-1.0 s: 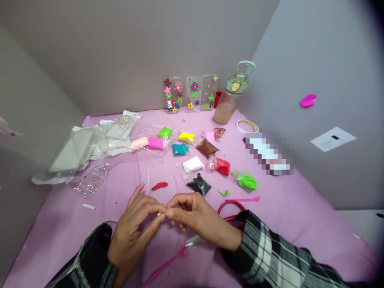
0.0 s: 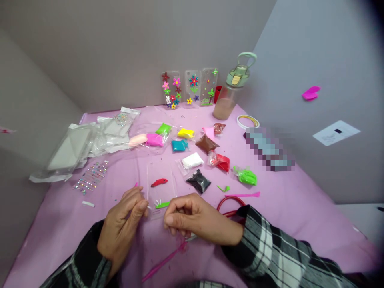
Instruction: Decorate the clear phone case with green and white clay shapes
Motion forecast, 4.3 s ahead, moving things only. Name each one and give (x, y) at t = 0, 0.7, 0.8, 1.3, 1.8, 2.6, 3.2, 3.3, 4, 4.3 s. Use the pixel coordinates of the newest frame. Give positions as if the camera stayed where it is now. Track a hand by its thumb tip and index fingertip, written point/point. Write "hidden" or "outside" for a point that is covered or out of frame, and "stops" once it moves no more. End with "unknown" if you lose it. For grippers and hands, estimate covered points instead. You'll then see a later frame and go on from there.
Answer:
white clay strip: hidden (173, 212) (173, 212) (176, 204) (177, 204) (177, 203) (177, 214) (178, 204) (174, 203) (174, 211)
left hand: (144, 200)/(142, 220) (157, 206)/(151, 228) (159, 207)/(153, 229) (160, 207)/(159, 203) (159, 208)/(160, 211) (160, 207)/(164, 209) (151, 202)/(153, 204) (151, 199)/(153, 200) (162, 207)/(163, 213) (164, 213)/(167, 216)
right hand: (161, 222)/(168, 229) (156, 233)/(160, 217) (156, 233)/(161, 219) (161, 210)/(168, 214) (163, 211)/(168, 212) (163, 211)/(167, 211) (164, 227)/(169, 223) (167, 216)/(171, 214) (165, 211)/(169, 210) (161, 225)/(167, 216)

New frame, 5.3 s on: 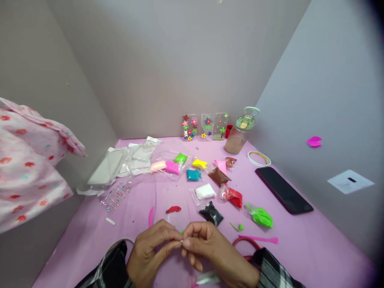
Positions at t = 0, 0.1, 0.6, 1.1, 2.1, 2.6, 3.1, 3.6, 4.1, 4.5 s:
white clay strip: (182, 241) (182, 242) (182, 240) (191, 241) hidden hidden hidden hidden (194, 232) (201, 235)
left hand: (181, 241)/(184, 245) (181, 240)/(184, 245) (179, 238)/(182, 241) (173, 220)/(173, 228) (177, 227)/(175, 231) (177, 225)/(176, 231) (178, 224)/(175, 225) (179, 221)/(176, 226) (195, 230)/(188, 227) (192, 225)/(192, 228)
right hand: (181, 243)/(184, 248) (181, 242)/(184, 247) (182, 239)/(184, 245) (186, 227)/(187, 242) (186, 241)/(175, 240) (191, 247)/(173, 236) (189, 247)/(174, 238) (189, 246)/(173, 234) (189, 221)/(181, 218) (191, 219)/(182, 217)

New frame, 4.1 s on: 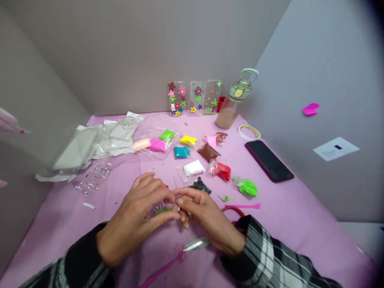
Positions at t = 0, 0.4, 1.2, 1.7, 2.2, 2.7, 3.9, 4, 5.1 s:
white clay strip: (179, 209) (187, 211) (176, 204) (176, 210) (177, 203) (178, 204) (177, 207) stops
left hand: (181, 208)/(173, 205) (178, 202)/(178, 205) (168, 201)/(167, 205) (169, 199)/(173, 199) (173, 203)/(174, 203) (172, 204)/(175, 207) (166, 203)/(166, 209) (166, 203)/(166, 208) (168, 200)/(167, 207)
right hand: (174, 199)/(166, 196) (176, 197)/(168, 196) (176, 196)/(173, 206) (173, 204)/(176, 211) (178, 195)/(173, 207) (173, 205)/(176, 209) stops

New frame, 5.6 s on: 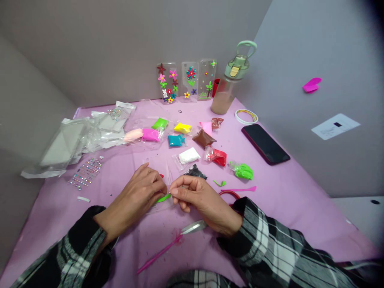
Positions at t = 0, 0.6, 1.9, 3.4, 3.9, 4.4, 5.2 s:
left hand: (164, 189)/(164, 196) (162, 190)/(164, 198) (157, 189)/(160, 194) (163, 190)/(161, 187) (161, 192)/(157, 188) (162, 191)/(158, 187) (159, 179)/(159, 180)

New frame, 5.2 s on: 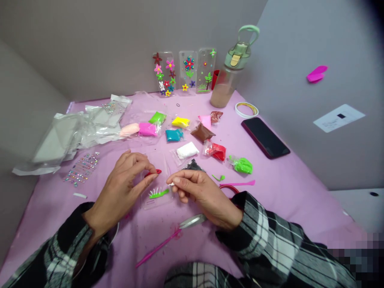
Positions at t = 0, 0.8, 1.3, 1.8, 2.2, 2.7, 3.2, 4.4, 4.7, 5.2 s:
left hand: (156, 174)/(156, 175) (165, 187)/(168, 190) (156, 179)/(154, 186) (157, 179)/(160, 182) (157, 177)/(156, 183) (158, 184)/(162, 189) (159, 186)/(164, 191) (164, 185)/(168, 190) (163, 184)/(168, 189) (161, 183)/(161, 185)
right hand: (169, 180)/(168, 186) (167, 189)/(172, 185) (176, 186)/(173, 181) (173, 178)/(173, 181) (173, 179)/(173, 182) stops

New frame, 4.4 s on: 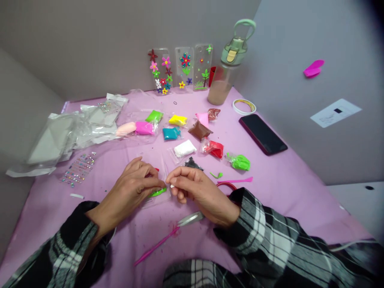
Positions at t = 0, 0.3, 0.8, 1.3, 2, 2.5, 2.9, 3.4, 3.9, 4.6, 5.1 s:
left hand: (161, 184)/(166, 188) (160, 183)/(165, 188) (158, 181)/(158, 184) (161, 181)/(159, 183) (162, 182)/(160, 177) (166, 186)/(167, 187) (168, 188)/(167, 183) (162, 186)/(166, 188) (152, 181)/(152, 189) (150, 179)/(149, 190) (160, 182)/(164, 184)

